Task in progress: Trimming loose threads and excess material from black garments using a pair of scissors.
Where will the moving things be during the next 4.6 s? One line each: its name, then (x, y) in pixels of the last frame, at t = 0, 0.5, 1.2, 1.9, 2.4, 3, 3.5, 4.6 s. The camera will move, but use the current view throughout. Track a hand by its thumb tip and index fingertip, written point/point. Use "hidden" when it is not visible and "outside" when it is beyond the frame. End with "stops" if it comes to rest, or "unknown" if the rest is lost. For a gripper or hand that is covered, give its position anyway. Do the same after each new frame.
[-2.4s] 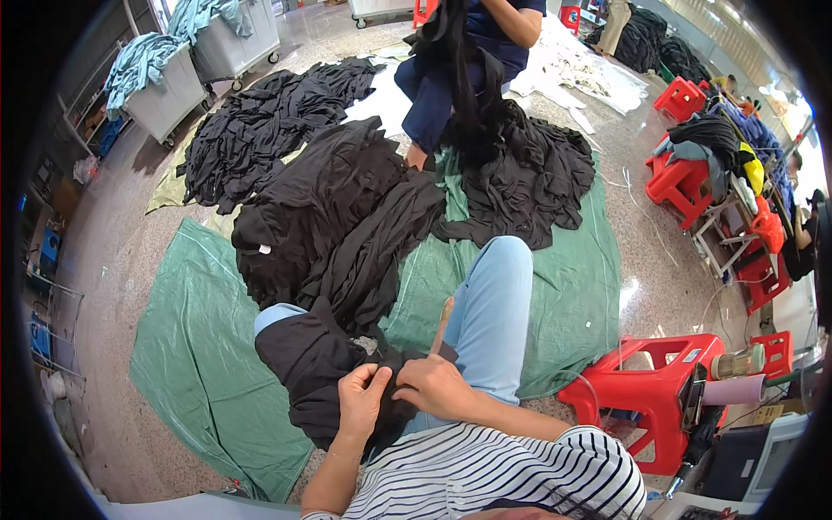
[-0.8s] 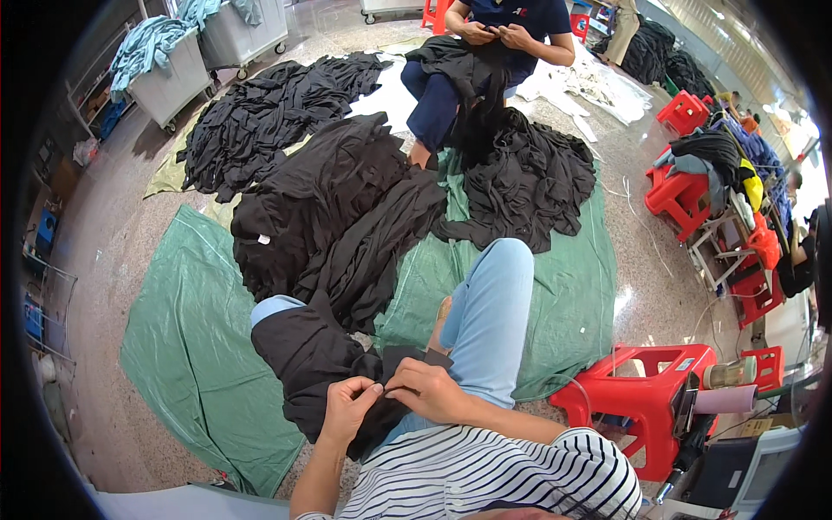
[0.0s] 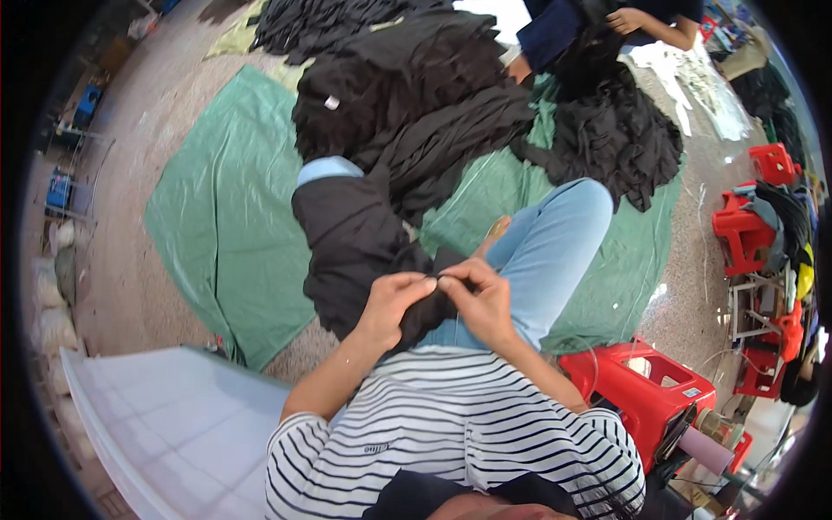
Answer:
left hand: (429, 283)/(436, 290) (428, 286)/(436, 288) (433, 303)/(425, 308) (432, 304)/(431, 307) (435, 312)/(430, 303) (436, 295)/(437, 302) (440, 276)/(441, 292) (444, 268)/(440, 270)
right hand: (443, 282)/(445, 277) (451, 295)/(448, 285) (449, 299)/(444, 290) (443, 308)/(442, 298) (444, 303)/(442, 296) (440, 290)/(442, 297) (425, 328)/(425, 321) (463, 285)/(464, 280)

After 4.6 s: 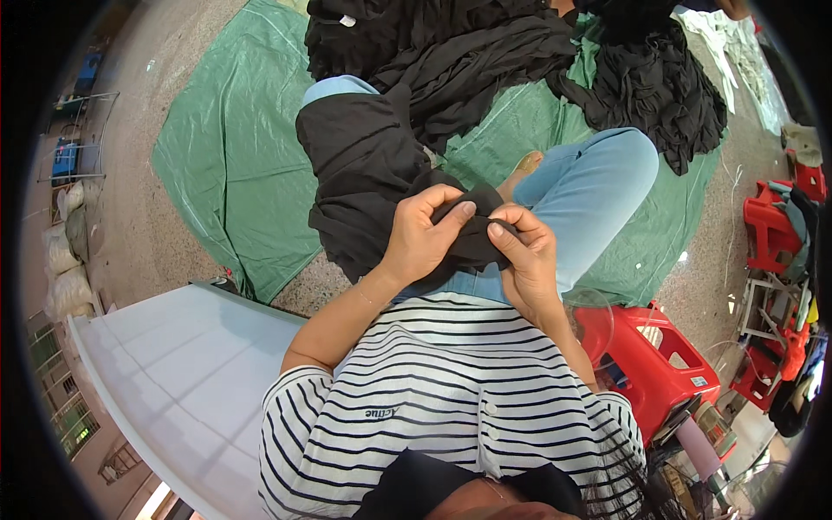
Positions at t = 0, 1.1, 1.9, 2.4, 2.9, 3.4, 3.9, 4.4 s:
black collared shirt: (387, 205) (385, 205) (381, 204) (548, 317) hidden hidden hidden hidden
black collared shirt: hidden hidden hidden (335, 187) (335, 187) (365, 166) (388, 165) (368, 182)
left hand: (469, 203)/(465, 205) (457, 244)/(454, 235) (460, 211)/(465, 218) (392, 336)/(404, 308) unknown
right hand: (490, 226)/(491, 220) (473, 243)/(477, 232) (470, 231)/(467, 205) (740, 243)/(738, 207) outside (433, 159)/(420, 130) (544, 149)/(529, 129) (443, 220)/(448, 209)

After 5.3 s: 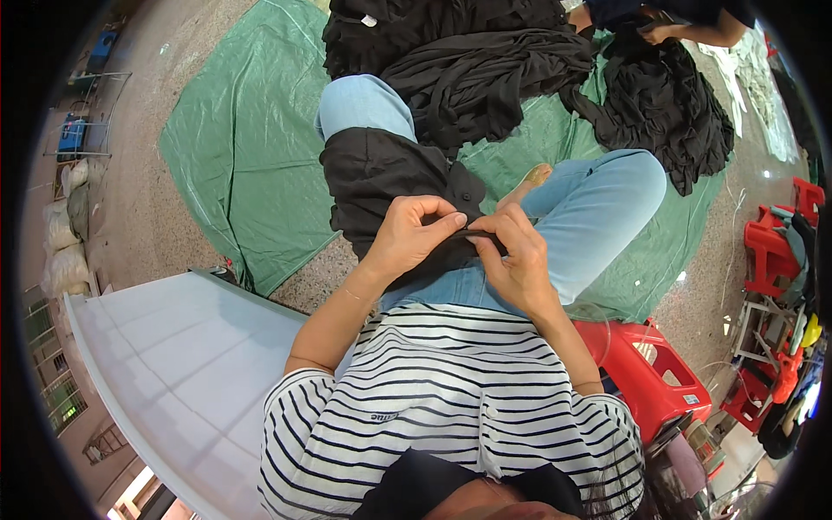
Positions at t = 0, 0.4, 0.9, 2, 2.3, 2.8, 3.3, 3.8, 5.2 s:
left hand: (463, 218)/(460, 224) (459, 228)/(456, 236) (457, 237)/(450, 241) (455, 253)/(451, 241) (452, 250)/(450, 246) (451, 236)/(451, 242) (449, 226)/(457, 243) (438, 238)/(440, 256) (471, 237)/(465, 236)
right hand: (476, 239)/(477, 228) (476, 241)/(474, 228) (473, 249)/(471, 238) (473, 249)/(470, 237) (470, 245)/(470, 239) (464, 243)/(465, 240) (439, 279)/(437, 268) (437, 288)/(431, 278) (486, 209)/(492, 204)

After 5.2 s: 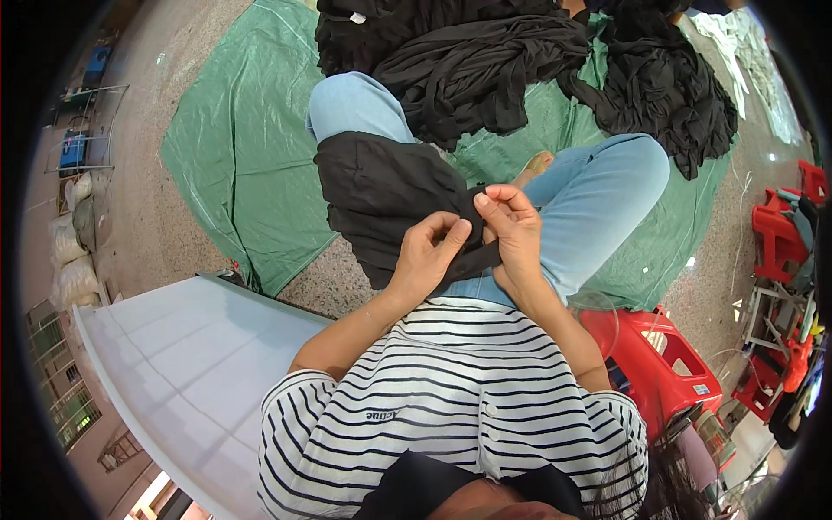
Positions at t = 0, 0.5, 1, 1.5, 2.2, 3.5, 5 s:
black collared shirt: (390, 198) (395, 189) (386, 184) (386, 187) (388, 191) (388, 199) (412, 197)
left hand: (468, 229)/(463, 228) (403, 159)/(413, 158) (450, 190)/(445, 192) (451, 218)/(451, 223) (459, 239)/(452, 229) (463, 241)/(447, 259) (424, 164)/(433, 161)
right hand: (481, 199)/(488, 194) (446, 226)/(456, 210) (472, 228)/(476, 218) (470, 230)/(471, 220) (471, 235)/(469, 225) (439, 282)/(440, 275) (456, 242)/(452, 235)

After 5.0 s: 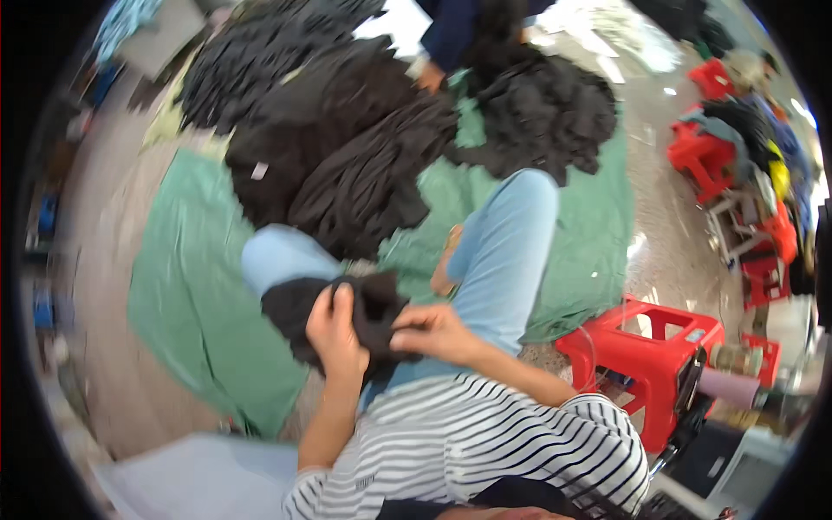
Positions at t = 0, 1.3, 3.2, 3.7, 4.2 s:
black collared shirt: (345, 318) (331, 324) (325, 325) (472, 363) hidden
left hand: (342, 289)/(349, 284) (391, 317)/(395, 314) (383, 315)/(390, 321) (402, 398)/(402, 365) unknown
right hand: (395, 341)/(391, 336) (414, 330)/(409, 320) (395, 325)/(386, 301) (616, 242)/(634, 215) (365, 6)/outside

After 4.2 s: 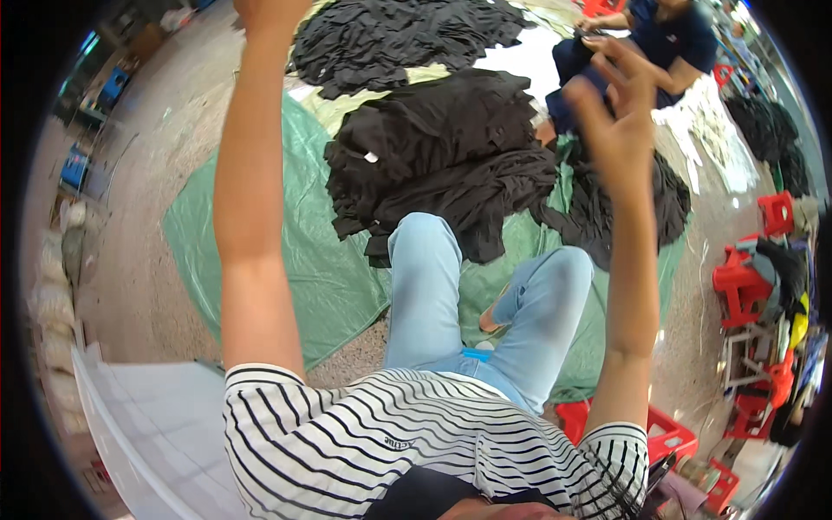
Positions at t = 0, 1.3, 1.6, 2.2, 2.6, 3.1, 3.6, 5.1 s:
bundle of black garments: (471, 192) (471, 192) (471, 192) (465, 206) (470, 199) (322, 118) (416, 162) (529, 321)
left hand: outside (444, 228)/(426, 177) (497, 194)/(479, 139) (508, 218)/(503, 179) (493, 186)/(485, 167) (282, 154)/(292, 148) (455, 302)/(455, 279) (500, 314)/(509, 307)
right hand: (578, 96)/(615, 57) (529, 325)/(556, 302) (518, 347)/(546, 324) (540, 392)/(552, 378) (519, 389)/(532, 375) (519, 338)/(548, 315) (523, 376)/(526, 372) (609, 332)/(618, 313)

